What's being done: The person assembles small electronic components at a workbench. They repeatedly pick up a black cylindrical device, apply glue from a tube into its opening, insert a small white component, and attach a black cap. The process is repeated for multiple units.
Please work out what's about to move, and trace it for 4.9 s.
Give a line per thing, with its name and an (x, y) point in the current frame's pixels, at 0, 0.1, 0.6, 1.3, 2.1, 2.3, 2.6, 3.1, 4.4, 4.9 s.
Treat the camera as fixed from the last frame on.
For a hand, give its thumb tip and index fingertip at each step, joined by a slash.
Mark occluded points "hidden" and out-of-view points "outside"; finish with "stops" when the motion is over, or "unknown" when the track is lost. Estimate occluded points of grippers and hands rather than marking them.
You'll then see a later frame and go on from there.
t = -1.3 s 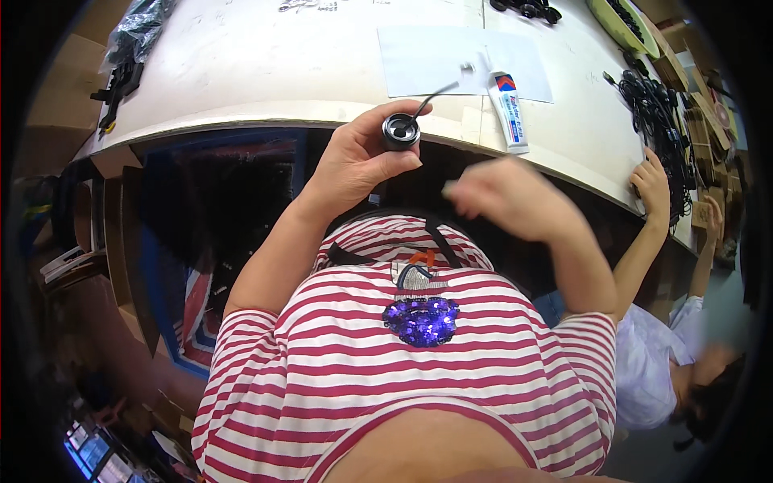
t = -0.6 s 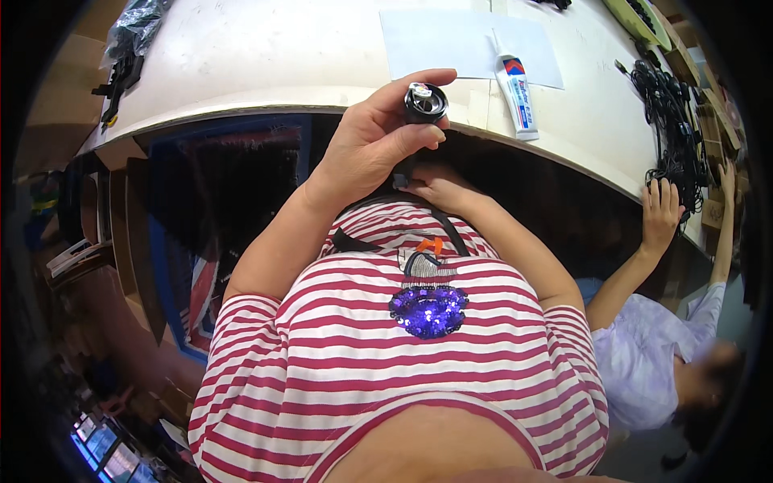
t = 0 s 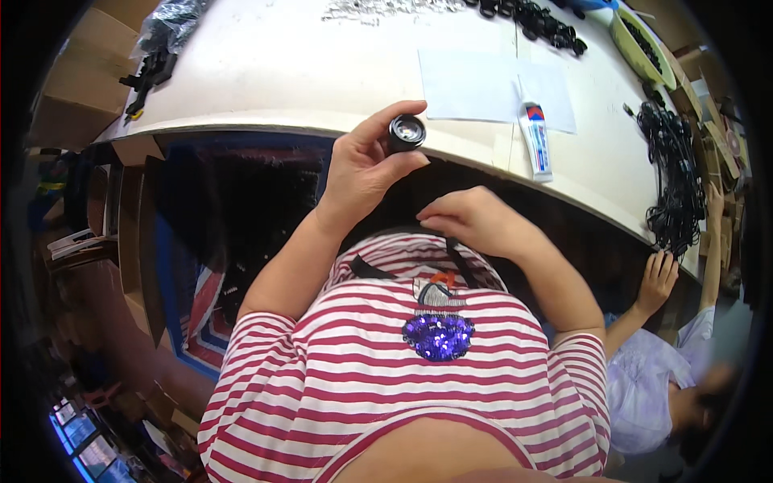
black cylindrical device: (406, 133) (389, 127) (331, 140) (360, 125) (436, 143) (427, 135) (415, 134) (439, 146) (466, 183) (457, 169)
small clear lens: hidden hidden hidden (392, 36) (442, 143) (429, 129) (417, 129) (441, 142) hidden hidden
black ring cap: hidden hidden hidden hidden hidden hidden (533, 36) (541, 77) (484, 180) (478, 167)
left hand: (429, 162)/(421, 104) (405, 147)/(403, 102) (324, 161)/(344, 110) (363, 141)/(385, 128) (438, 166)/(444, 152) (435, 155)/(443, 140) (424, 152)/(433, 139) (445, 166)/(454, 153) (465, 201)/(470, 184) (461, 193)/(461, 170)
right hand: (432, 219)/(429, 211) (438, 155)/(435, 149) (398, 19)/(401, 13) (390, 42)/(403, 38) (456, 152)/(436, 120) (509, 63)/(505, 45) (532, 43)/(536, 39) (545, 86)/(547, 73) (480, 200)/(478, 162) (471, 191)/(488, 159)

